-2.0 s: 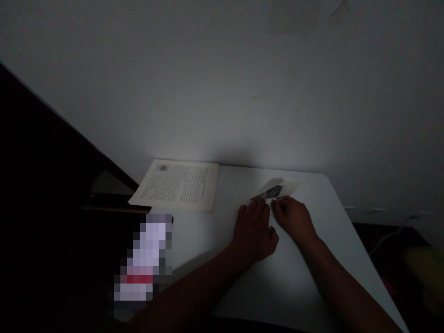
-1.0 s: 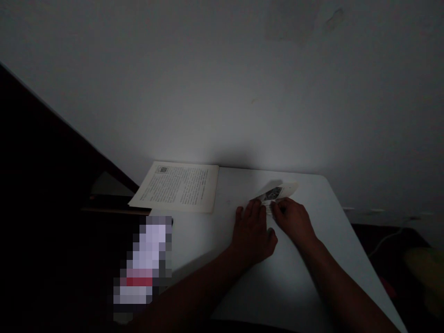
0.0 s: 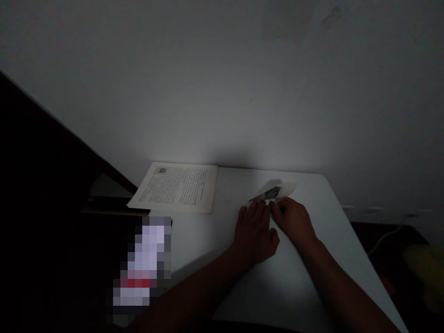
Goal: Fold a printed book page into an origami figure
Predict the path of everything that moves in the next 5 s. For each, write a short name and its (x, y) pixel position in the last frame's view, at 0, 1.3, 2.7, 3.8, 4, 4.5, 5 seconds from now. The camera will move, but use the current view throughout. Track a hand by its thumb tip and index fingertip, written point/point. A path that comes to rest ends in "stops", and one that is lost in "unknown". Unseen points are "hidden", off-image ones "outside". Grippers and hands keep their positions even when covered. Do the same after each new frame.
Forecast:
left hand: (276, 233)/(272, 207) (275, 232)/(271, 207) (257, 222)/(253, 206) (252, 199)/(250, 199) (246, 197)/(247, 199) (248, 204)/(248, 208) (247, 207)/(248, 208)
right hand: (272, 202)/(277, 214) (271, 210)/(266, 205) stops

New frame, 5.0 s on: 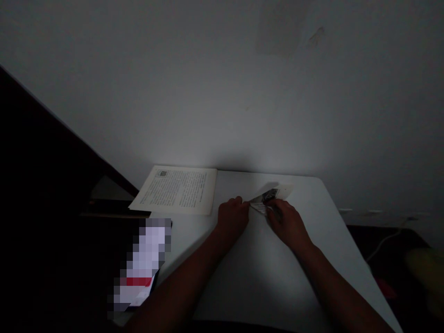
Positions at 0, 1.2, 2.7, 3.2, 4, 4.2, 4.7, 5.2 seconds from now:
folded printed book page: (264, 204) (263, 205) (264, 204) (265, 207) (267, 209) (271, 218) (269, 222) (262, 223)
left hand: (245, 209)/(246, 210) (254, 215)/(254, 213) (267, 235)/(257, 209) (265, 235)/(256, 209) (266, 234)/(257, 210) (265, 229)/(256, 213) (252, 222)/(254, 211) (246, 213)/(252, 207)
right hand: (268, 210)/(265, 206) (268, 211)/(265, 205) (266, 221)/(258, 216) (269, 224)/(265, 223) (286, 233)/(280, 221) (290, 214)/(286, 207) (264, 204)/(258, 207) (268, 213)/(268, 211)

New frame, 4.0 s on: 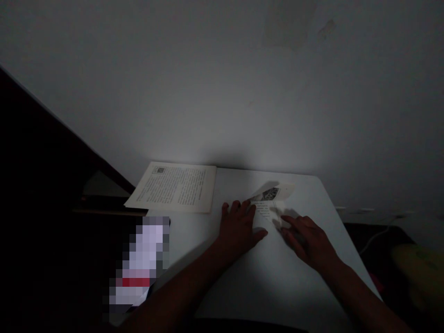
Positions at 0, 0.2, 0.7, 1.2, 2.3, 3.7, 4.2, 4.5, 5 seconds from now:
folded printed book page: (268, 208) (271, 217) (269, 221) (262, 222) (262, 222) (263, 225) (261, 225) (258, 224) (247, 218)
left hand: (266, 233)/(257, 209) (265, 227)/(256, 211) (252, 220)/(254, 209) (246, 212)/(252, 205) (253, 218)/(255, 205) (256, 220)/(259, 208) (254, 219)/(259, 208) (252, 216)/(258, 212) (247, 209)/(255, 205)
right hand: (286, 231)/(281, 220) (291, 214)/(288, 206) (264, 203)/(258, 206) (268, 211)/(268, 209) (263, 214)/(260, 208) (256, 194)/(264, 198) (259, 201)/(256, 200) (260, 201)/(257, 199) (263, 206)/(262, 203)

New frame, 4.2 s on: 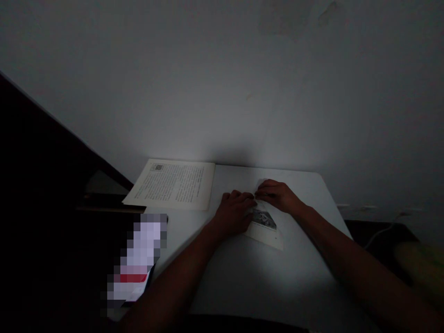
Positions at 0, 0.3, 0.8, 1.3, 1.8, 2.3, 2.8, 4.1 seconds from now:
folded printed book page: (259, 223) (256, 222) (245, 215) (246, 217) (246, 217) (247, 215) (249, 214) (259, 211)
left hand: (252, 216)/(258, 206) (250, 213)/(256, 209) (245, 207)/(253, 202) (250, 210)/(254, 204) (252, 212)/(253, 203) (258, 218)/(254, 202) (258, 220)/(254, 202) (248, 223)/(261, 221)
right hand: (258, 198)/(255, 197) (258, 198)/(255, 197) (261, 203)/(261, 200) (261, 208)/(262, 199) (259, 213)/(263, 198) (257, 220)/(264, 198) (250, 236)/(262, 200) (265, 214)/(271, 211)

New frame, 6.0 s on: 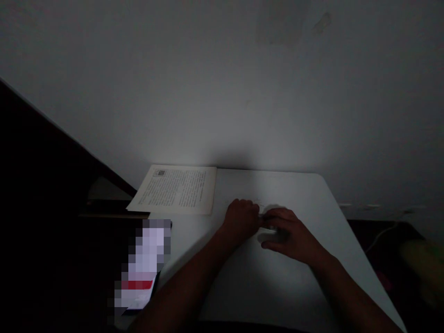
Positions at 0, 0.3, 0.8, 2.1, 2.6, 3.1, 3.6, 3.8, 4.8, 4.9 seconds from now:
left hand: (262, 220)/(256, 216) (262, 242)/(264, 220) (255, 239)/(256, 227) (247, 230)/(249, 227) (251, 222)/(249, 224) (250, 219)/(246, 216) (252, 220)/(248, 219) (253, 222)/(249, 220) (259, 222)/(247, 214) (259, 222)/(247, 213)
right hand: (264, 241)/(262, 224) (268, 246)/(263, 226) (268, 244)/(263, 225) (288, 233)/(286, 229) (274, 224)/(273, 224) (271, 217)/(276, 221) (272, 218)/(277, 223) (272, 220)/(278, 225) (267, 220)/(276, 225) (265, 221)/(275, 224)

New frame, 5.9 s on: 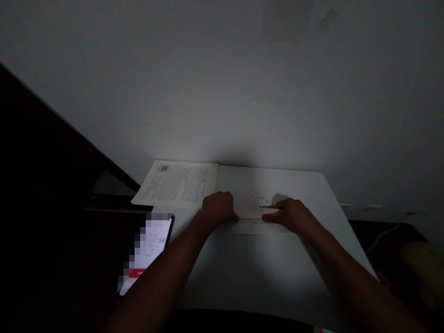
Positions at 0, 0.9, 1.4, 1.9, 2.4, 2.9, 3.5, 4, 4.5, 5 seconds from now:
folded printed book page: (257, 215) (269, 216) (271, 216) (272, 218) (269, 217) (268, 217) (274, 205) (277, 203) (279, 198) (281, 205)
left hand: (238, 221)/(229, 205) (271, 204)/(261, 215) (269, 203)/(262, 216) (270, 203)/(262, 217) (262, 196)/(260, 214) (263, 196)/(259, 214) (264, 213)/(271, 200) (263, 203)/(268, 201) (268, 209)/(269, 201) (254, 202)/(248, 175)
right hand: (264, 217)/(275, 219) (265, 215)/(272, 215) (278, 218)/(291, 221) (293, 220)/(302, 223) (280, 205)/(277, 204) (277, 209)/(277, 203) (288, 202)/(291, 195) (287, 204)/(288, 192) (292, 198)/(292, 194) (304, 191)/(310, 179)

